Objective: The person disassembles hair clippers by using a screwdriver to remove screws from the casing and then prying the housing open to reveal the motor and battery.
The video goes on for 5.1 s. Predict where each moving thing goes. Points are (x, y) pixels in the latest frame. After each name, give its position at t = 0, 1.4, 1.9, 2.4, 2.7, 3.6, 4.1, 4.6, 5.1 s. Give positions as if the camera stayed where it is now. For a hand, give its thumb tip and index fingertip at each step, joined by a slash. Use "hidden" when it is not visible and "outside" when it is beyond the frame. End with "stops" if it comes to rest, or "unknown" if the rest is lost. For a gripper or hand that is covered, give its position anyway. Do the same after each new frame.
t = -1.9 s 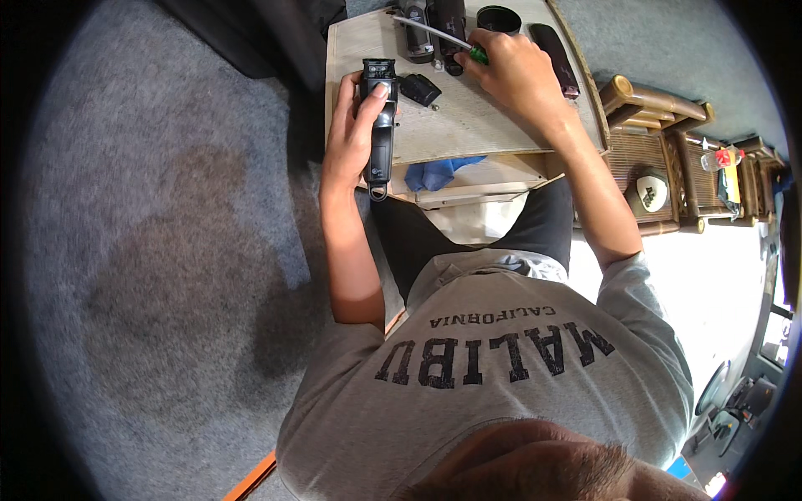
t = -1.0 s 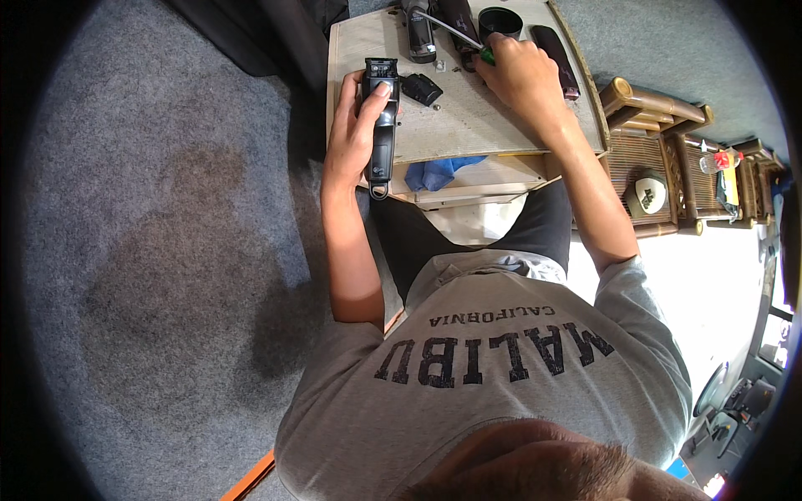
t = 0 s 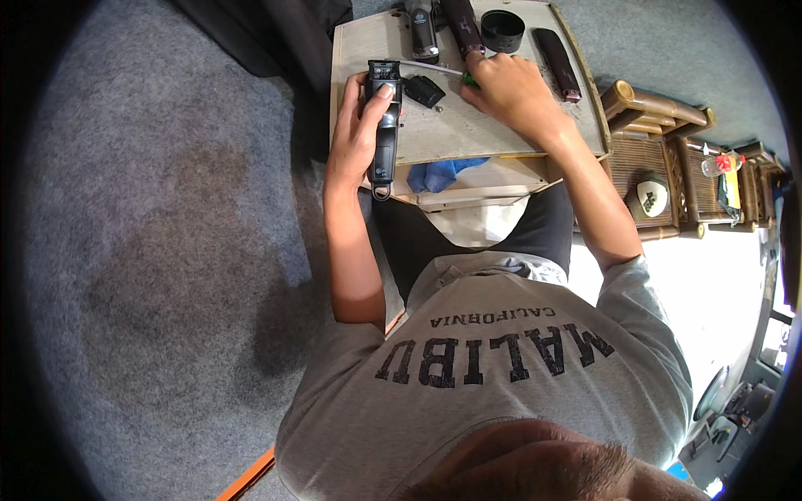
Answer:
green-handled screwdriver: (467, 78) (516, 19) (458, 91) (453, 102) (511, 25) (460, 66) (461, 66) (510, 37) (465, 92)
right hand: (465, 88)/(475, 69) (501, 26)/(511, 18) (441, 100)/(451, 82) (439, 111)/(448, 95) (479, 31)/(491, 20) (446, 72)/(451, 59) (448, 68)/(453, 56) (483, 39)/(500, 26) (464, 105)/(460, 80)

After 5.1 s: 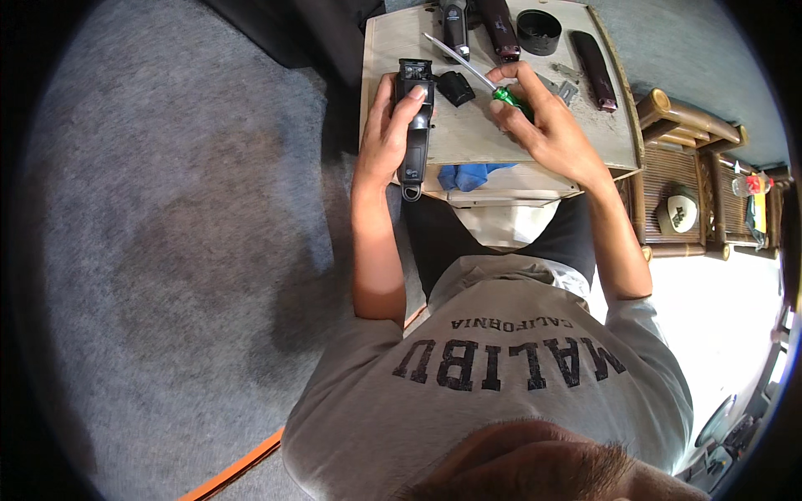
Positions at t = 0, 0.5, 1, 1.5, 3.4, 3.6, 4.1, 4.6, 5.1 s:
black hair clipper: (415, 127) (403, 126) (390, 121) stops
green-handled screwdriver: (500, 94) (505, 98) (503, 93) (492, 106) (489, 104) (494, 102) (482, 101) (495, 109) (492, 112)
left hand: (416, 89)/(424, 89) (388, 85)/(407, 88) (383, 79)/(390, 69) (403, 91)/(387, 62) (417, 103)/(408, 75) (419, 106)/(409, 75) (419, 107)/(413, 80) (430, 104)/(425, 81) (423, 105)/(418, 78)
right hand: (499, 107)/(495, 81) (506, 116)/(489, 89) (505, 107)/(491, 84) (493, 119)/(476, 96) (495, 113)/(473, 95) (500, 109)/(476, 97) (501, 122)/(481, 101) (511, 126)/(487, 77) (493, 120)/(494, 102)

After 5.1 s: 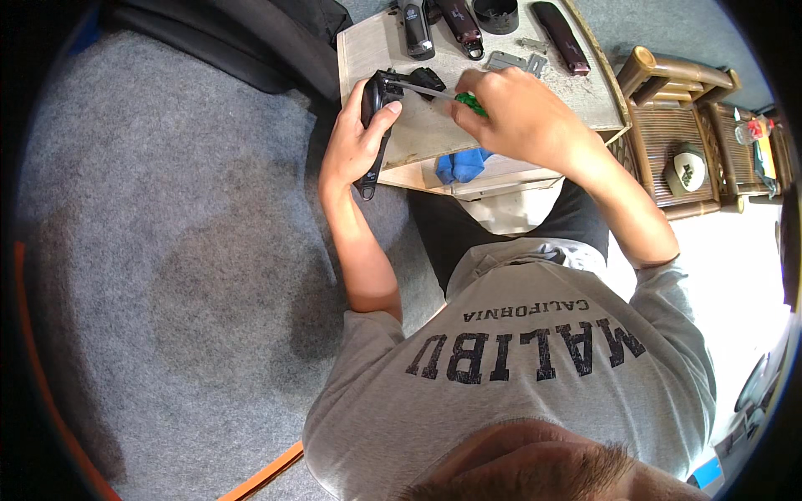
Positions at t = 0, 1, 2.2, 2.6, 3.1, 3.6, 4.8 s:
black hair clipper: (373, 127) (359, 124) (399, 116) (402, 110) (417, 110) stops
green-handled screwdriver: (464, 100) (472, 79) (446, 97) (453, 92) (467, 85) (468, 86) (464, 92)
left hand: (398, 106)/(390, 82) (339, 82)/(364, 66) (355, 86)/(410, 75) (355, 85)/(406, 67) (365, 87)/(386, 75) (378, 76)/(393, 58) (383, 91)/(401, 56)
right hand: (466, 107)/(464, 90) (436, 85)/(459, 98) (419, 110)/(428, 102) (425, 110)/(442, 98) (430, 100)/(452, 86) (426, 91)/(449, 88) (416, 108)/(444, 97)

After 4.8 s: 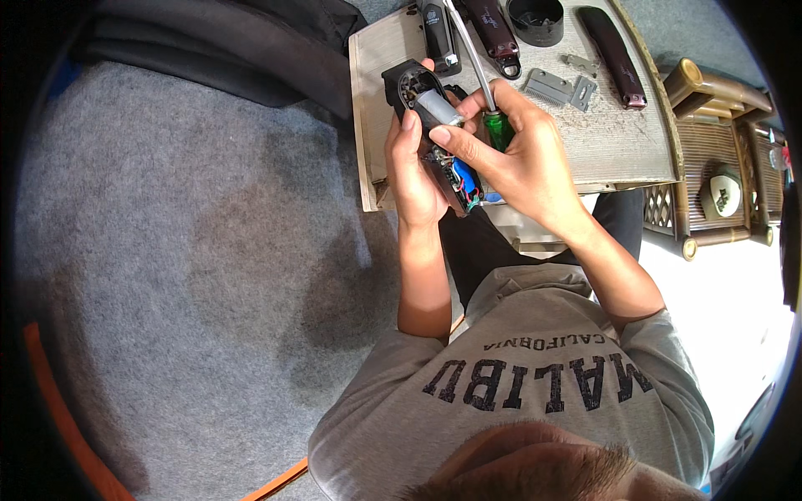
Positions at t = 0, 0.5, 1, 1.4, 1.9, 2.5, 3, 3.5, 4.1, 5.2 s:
left hand: (398, 118)/(421, 69) (408, 109)/(406, 63) (415, 111)/(421, 80) (424, 109)/(417, 77) (392, 107)/(413, 90) (415, 111)/(419, 84) (446, 118)/(427, 96) (438, 122)/(427, 96) (445, 125)/(423, 91) (424, 115)/(411, 91)
right hand: (437, 142)/(471, 126) (448, 133)/(482, 118) (449, 130)/(484, 117) (445, 136)/(481, 118) (453, 135)/(461, 118) (455, 129)/(465, 116) (456, 125)/(465, 116) (462, 125)/(461, 115) (471, 120)/(465, 110) (466, 120)/(463, 109)

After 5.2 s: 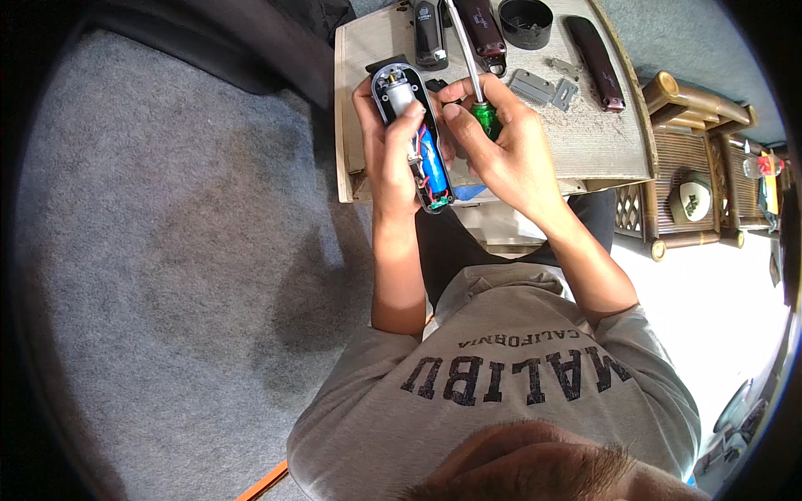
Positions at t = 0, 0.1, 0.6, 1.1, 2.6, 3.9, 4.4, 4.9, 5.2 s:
black hair clipper: (415, 135) (412, 136) (423, 132) (431, 131) (433, 134) (433, 132) (425, 133) stops
green-handled screwdriver: (482, 113) (485, 112) (515, 102) (618, 102) (621, 107) (568, 113) stops
left hand: (412, 106)/(398, 83) (397, 102)/(407, 93) (409, 90)/(405, 77) (418, 90)/(413, 74) (424, 97)/(419, 76) (417, 98)/(417, 71) (434, 103)/(419, 83) (436, 99)/(414, 76) (436, 101)/(407, 71)
right hand: (452, 114)/(449, 104) (453, 114)/(449, 104) (482, 87)/(478, 87) (582, 84)/(585, 88) (593, 93)/(591, 71) (547, 109)/(541, 90) (545, 113)/(537, 95) stops

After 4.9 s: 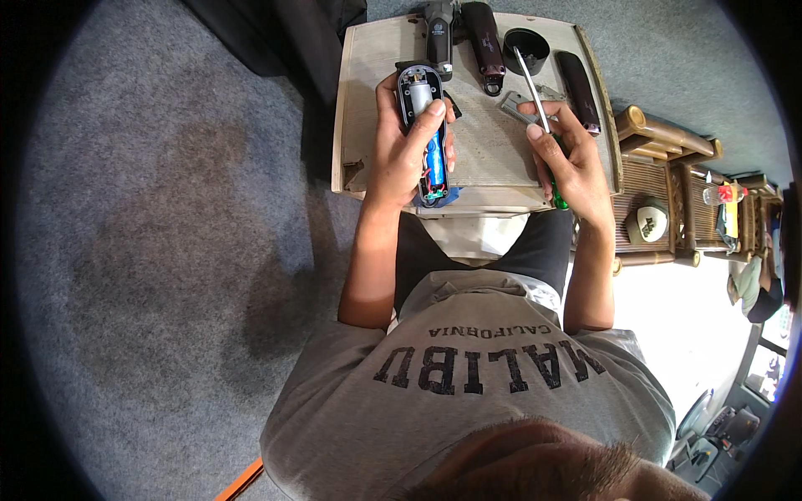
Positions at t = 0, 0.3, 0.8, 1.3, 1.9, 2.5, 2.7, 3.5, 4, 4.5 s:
green-handled screwdriver: (549, 137) (549, 136) (549, 136) (550, 137) (550, 137) (551, 136) (551, 138) (552, 137) (533, 136) (496, 124)
left hand: (441, 105)/(420, 83) (440, 107)/(415, 77) (439, 111)/(418, 82) (441, 115)/(414, 73) (427, 109)/(418, 79) (387, 102)/(420, 83) (397, 97)/(419, 78) (403, 94)/(423, 79) (411, 92)/(429, 79) (429, 94)/(437, 80)
right hand: (530, 129)/(523, 116) (530, 129)/(522, 118) (531, 129)/(521, 119) (530, 131)/(522, 120) (530, 130)/(522, 120) (532, 130)/(521, 119) (531, 129)/(521, 118) (531, 129)/(522, 118) (501, 129)/(497, 112) (455, 129)/(462, 93)

